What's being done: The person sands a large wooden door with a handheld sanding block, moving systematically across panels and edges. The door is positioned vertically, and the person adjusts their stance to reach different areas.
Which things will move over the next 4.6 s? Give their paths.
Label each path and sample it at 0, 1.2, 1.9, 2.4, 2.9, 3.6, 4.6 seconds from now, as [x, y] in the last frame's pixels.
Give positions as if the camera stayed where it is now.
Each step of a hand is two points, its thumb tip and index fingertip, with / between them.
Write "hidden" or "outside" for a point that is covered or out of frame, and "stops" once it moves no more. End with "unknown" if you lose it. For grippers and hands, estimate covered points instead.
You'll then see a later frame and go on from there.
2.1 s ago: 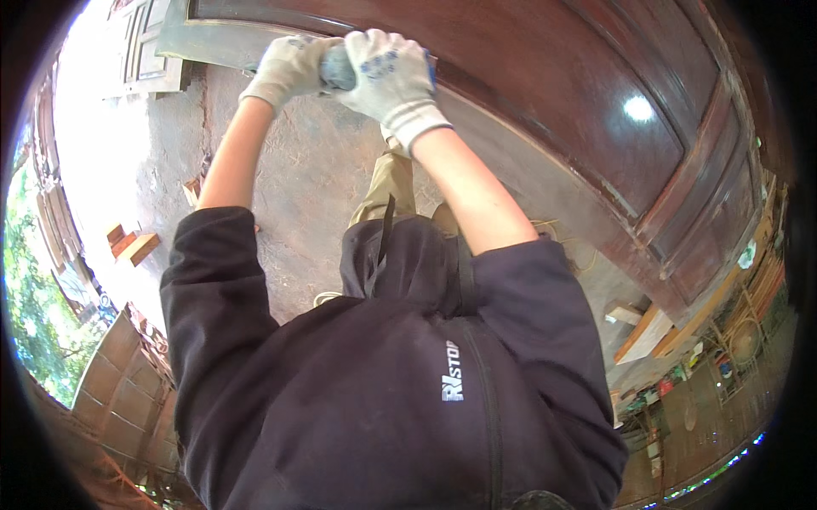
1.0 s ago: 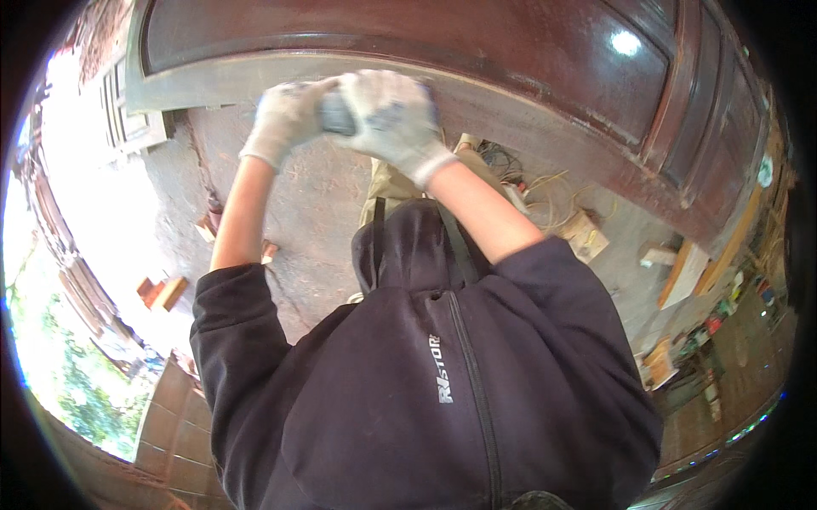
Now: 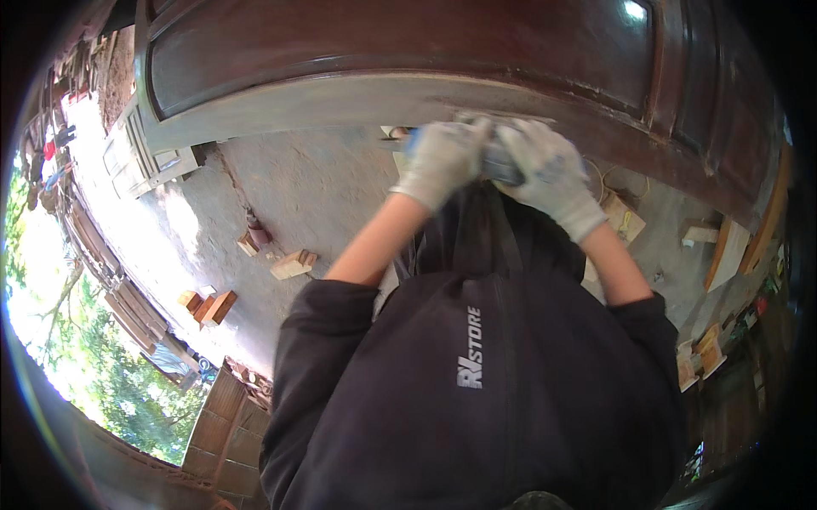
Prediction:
blue and gray electric sander: [495, 156] [542, 166] [303, 146] [524, 150] [357, 124] [371, 131] [314, 140]
left hand: [476, 150]/[483, 124] [515, 158]/[521, 136] [305, 166]/[310, 118] [506, 157]/[520, 110] [347, 144]/[340, 103] [355, 152]/[349, 109] [304, 158]/[306, 128]
right hand: [498, 174]/[503, 132] [542, 189]/[551, 144] [306, 154]/[306, 134] [527, 171]/[550, 133] [371, 145]/[376, 109] [380, 147]/[394, 113] [320, 156]/[325, 128]

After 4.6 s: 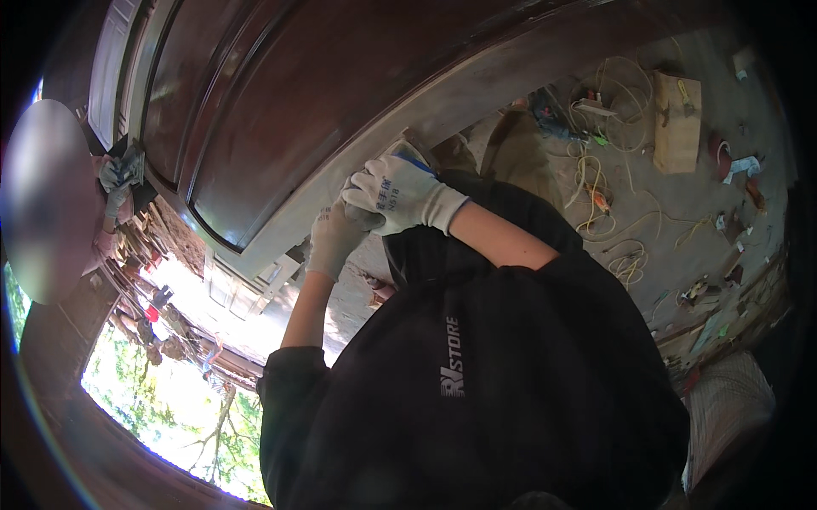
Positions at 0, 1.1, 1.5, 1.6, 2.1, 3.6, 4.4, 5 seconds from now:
blue and gray electric sander: [365, 207] [402, 188] [492, 117] [531, 83] [495, 95] [472, 81] [563, 18] [476, 108]
left hand: [370, 223]/[356, 198] [408, 202]/[382, 160] [487, 130]/[467, 82] [522, 89]/[509, 46] [486, 111]/[478, 65] [467, 86]/[469, 46] [535, 19]/outside [461, 132]/[450, 77]
right hand: [375, 219]/[362, 197] [411, 197]/[402, 170] [503, 139]/[499, 88] [539, 105]/[536, 47] [500, 120]/[501, 63] [475, 99]/[509, 59] [564, 33]/[592, 2] [485, 128]/[500, 80]

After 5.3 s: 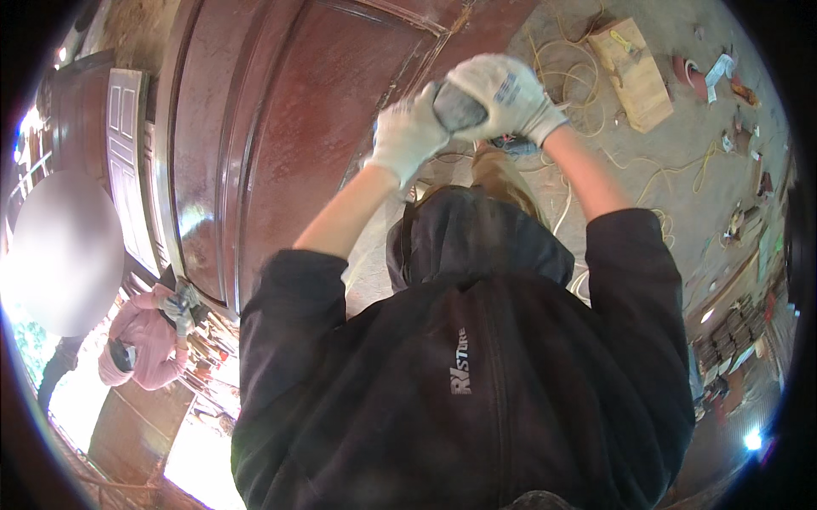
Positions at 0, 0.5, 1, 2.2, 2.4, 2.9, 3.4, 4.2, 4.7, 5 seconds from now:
blue and gray electric sander: [452, 107] [453, 95] [363, 200] [444, 78] [400, 170] [376, 177] [454, 89] [411, 153] [412, 166] [429, 115]
left hand: [447, 120]/[433, 88] [441, 110]/[433, 78] [371, 211]/[350, 191] [446, 95]/[417, 75] [403, 181]/[378, 157] [375, 188]/[352, 164] [440, 104]/[429, 98] [403, 154]/[394, 151] [406, 169]/[396, 162] [418, 131]/[406, 123]
right hand: [458, 130]/[453, 76] [457, 121]/[457, 68] [373, 222]/[360, 182] [462, 93]/[424, 53] [412, 190]/[379, 154] [403, 184]/[356, 159] [483, 93]/[422, 75] [437, 158]/[384, 129] [437, 172]/[388, 142] [449, 136]/[401, 105]

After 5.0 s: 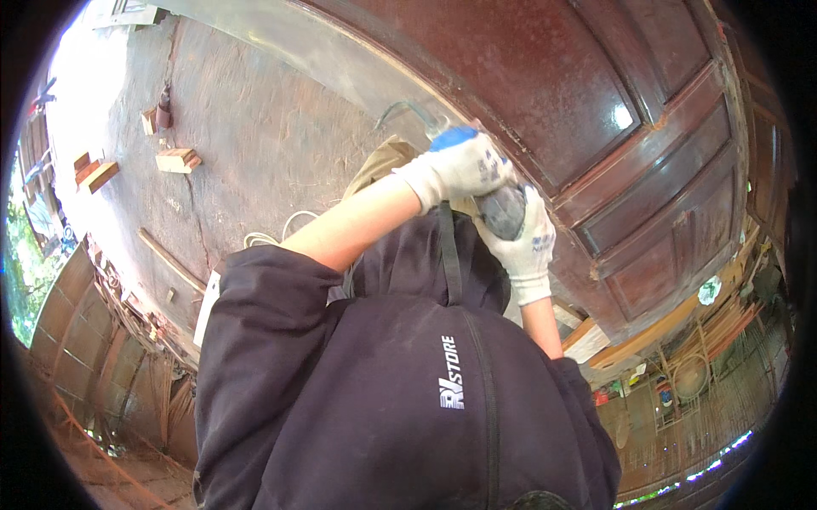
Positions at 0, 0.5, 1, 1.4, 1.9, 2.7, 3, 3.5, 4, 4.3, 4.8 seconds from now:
blue and gray electric sander: [498, 201] [346, 69] [527, 240] [518, 228] [370, 88] [529, 263] [414, 156] [441, 150] [555, 271] [520, 235] [404, 138]
left hand: [479, 175]/[489, 162] [338, 56]/[363, 40] [519, 224]/[519, 218] [515, 215]/[513, 208] [359, 76]/[358, 70] [523, 246]/[520, 242] [406, 140]/[402, 131] [423, 140]/[417, 131] [550, 252]/[548, 245] [515, 218]/[511, 211] [396, 129]/[394, 122]
right hand: [475, 216]/[519, 183] [354, 114]/[384, 68] [519, 261]/[548, 230] [510, 250]/[533, 218] [350, 129]/[366, 83] [520, 272]/[541, 248] [408, 180]/[417, 135] [427, 181]/[436, 137] [545, 284]/[567, 263] [511, 255]/[534, 228] [397, 177]/[408, 132]

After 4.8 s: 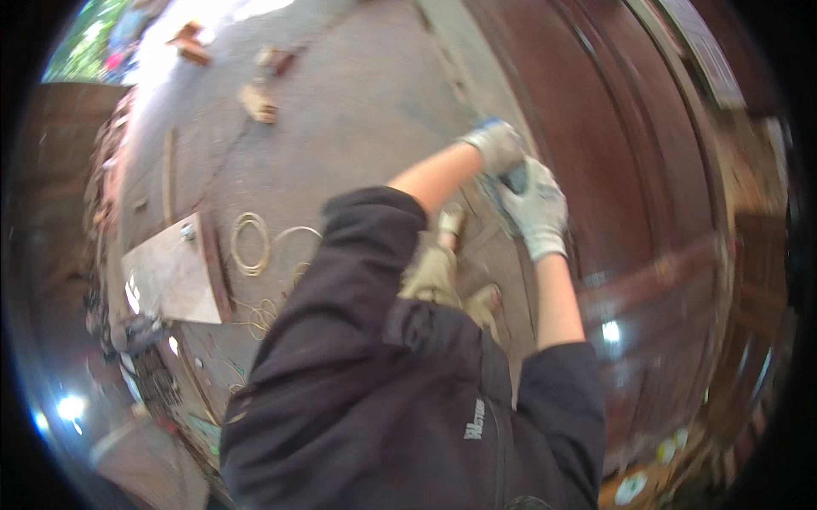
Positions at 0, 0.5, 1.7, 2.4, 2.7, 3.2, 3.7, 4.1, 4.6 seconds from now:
blue and gray electric sander: [512, 173] [547, 370] [535, 263] [552, 329] [532, 187] [536, 228] [525, 200] [506, 68] [554, 246]
left hand: [504, 170]/[503, 167] [544, 354]/[545, 350] [528, 249]/[530, 243] [548, 315]/[548, 312] [525, 180]/[526, 178] [524, 217]/[526, 212] [514, 192]/[516, 186] [495, 75]/[492, 70] [546, 235]/[549, 228]
right hand: [500, 188]/[524, 165] [535, 374]/[565, 358] [523, 274]/[551, 249] [541, 336]/[572, 315] [524, 195]/[550, 174] [526, 233]/[558, 211] [518, 208]/[540, 177] [504, 79]/[514, 58] [541, 251]/[575, 234]

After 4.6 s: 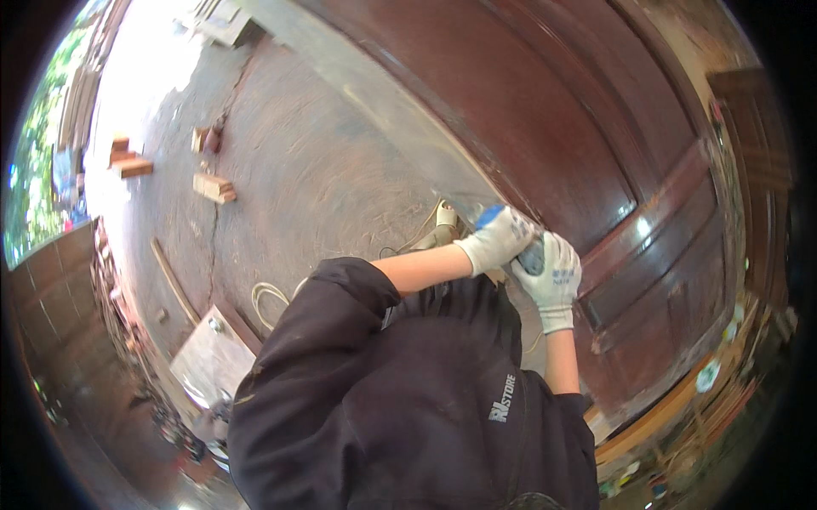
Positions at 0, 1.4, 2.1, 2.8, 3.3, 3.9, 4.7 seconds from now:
blue and gray electric sander: [527, 250] [527, 269] [532, 265] [538, 286] [544, 284] [573, 308] [594, 303]
left hand: [517, 240]/[517, 230] [504, 262]/[515, 235] [517, 267]/[524, 243] [519, 279]/[530, 254] [525, 276]/[535, 252] [562, 300]/[577, 283] [588, 292]/[599, 281]
right hand: [515, 262]/[545, 233] [538, 284]/[552, 281] [530, 281]/[556, 275] [535, 300]/[561, 293] [543, 300]/[569, 293] [568, 315]/[592, 311] [585, 313]/[612, 300]

